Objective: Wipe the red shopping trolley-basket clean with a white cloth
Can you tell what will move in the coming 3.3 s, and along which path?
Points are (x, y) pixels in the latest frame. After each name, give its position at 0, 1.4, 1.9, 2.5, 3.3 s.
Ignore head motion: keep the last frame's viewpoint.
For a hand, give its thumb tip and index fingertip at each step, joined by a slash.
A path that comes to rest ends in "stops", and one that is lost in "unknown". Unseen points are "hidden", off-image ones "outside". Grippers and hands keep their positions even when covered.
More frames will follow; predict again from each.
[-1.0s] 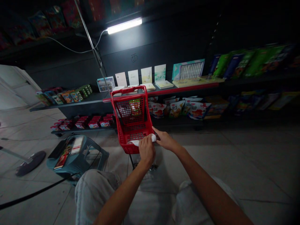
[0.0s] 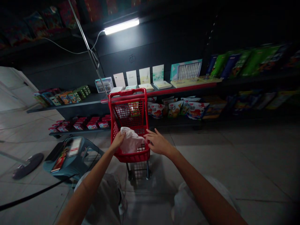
red shopping trolley: (130, 125) hidden hidden (132, 135) hidden
white cloth: (131, 140) (121, 111) (122, 117) (133, 117) (134, 110)
left hand: (129, 131)/(129, 133) (125, 117)/(128, 111) (127, 123)/(130, 116) (126, 111)/(128, 109) (131, 114)/(133, 107)

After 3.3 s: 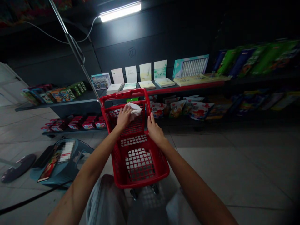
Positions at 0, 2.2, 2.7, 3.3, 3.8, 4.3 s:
red shopping trolley: hidden (136, 142) (136, 142) (136, 145) (139, 146) (139, 147)
white cloth: (134, 110) (143, 124) (140, 114) (144, 131) (146, 133) (146, 112)
left hand: (130, 115)/(133, 108) (141, 125)/(141, 122) (132, 119)/(136, 112) (138, 128)/(142, 125) (144, 122)/(145, 122) (142, 117)/(144, 114)

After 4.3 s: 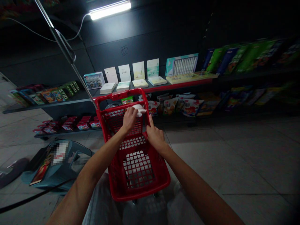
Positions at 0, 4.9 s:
red shopping trolley: (132, 145) (144, 123)
right hand: (148, 131)/(148, 129) (161, 120)/(161, 110)

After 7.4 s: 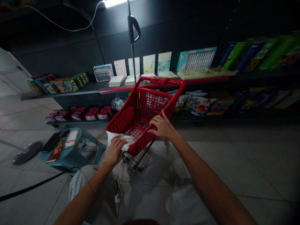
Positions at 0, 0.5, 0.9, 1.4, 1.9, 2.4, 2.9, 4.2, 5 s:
red shopping trolley: (144, 116) (144, 114) (147, 114) (152, 113) (153, 112) (152, 111) (150, 111) stops
white cloth: (120, 140) (115, 134) (115, 132) (116, 125) (118, 126) (126, 125) (124, 125) (128, 125) (135, 124)
left hand: (121, 150)/(128, 143) (116, 149)/(120, 137) (120, 143)/(124, 128) (119, 130)/(122, 121) (122, 131)/(125, 122) (130, 131)/(131, 118) (132, 127)/(134, 118) (133, 128)/(132, 120) (139, 129)/(139, 117)
right hand: (148, 129)/(150, 126) (138, 130)/(144, 127) (135, 127)/(141, 125) (149, 120)/(149, 117) (154, 119)/(155, 118) (153, 118)/(153, 117) (150, 117)/(151, 116) (149, 118)/(148, 117) (149, 118)/(148, 117)

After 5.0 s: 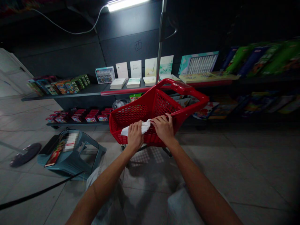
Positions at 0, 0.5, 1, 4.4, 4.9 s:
red shopping trolley: (151, 115) (150, 114) (149, 114) (145, 114) (144, 113)
white cloth: (137, 128) (130, 127) (125, 124) hidden hidden
left hand: (141, 134)/(141, 121) (133, 130)/(132, 121) (129, 127)/(129, 118) unknown
right hand: (152, 122)/(151, 121) (155, 118)/(153, 117) (168, 119)/(168, 110) (160, 121)/(158, 112) (155, 119)/(157, 112)

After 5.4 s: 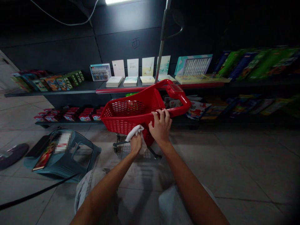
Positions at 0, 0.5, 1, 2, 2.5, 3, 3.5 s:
white cloth: (135, 131) (129, 136) (133, 129) (134, 126) (125, 121) (133, 117) (137, 115)
left hand: (140, 132)/(141, 129) (128, 132)/(128, 125) (125, 127)/(123, 123) (132, 125)/(134, 122) (122, 119)/(119, 116) (134, 125)/(135, 115) (136, 124)/(138, 116)
right hand: (153, 122)/(152, 113) (142, 123)/(138, 117) (146, 123)/(144, 122) (139, 124)/(139, 124) (142, 124)/(139, 120) (178, 110)/(178, 105) (180, 114)/(183, 106)

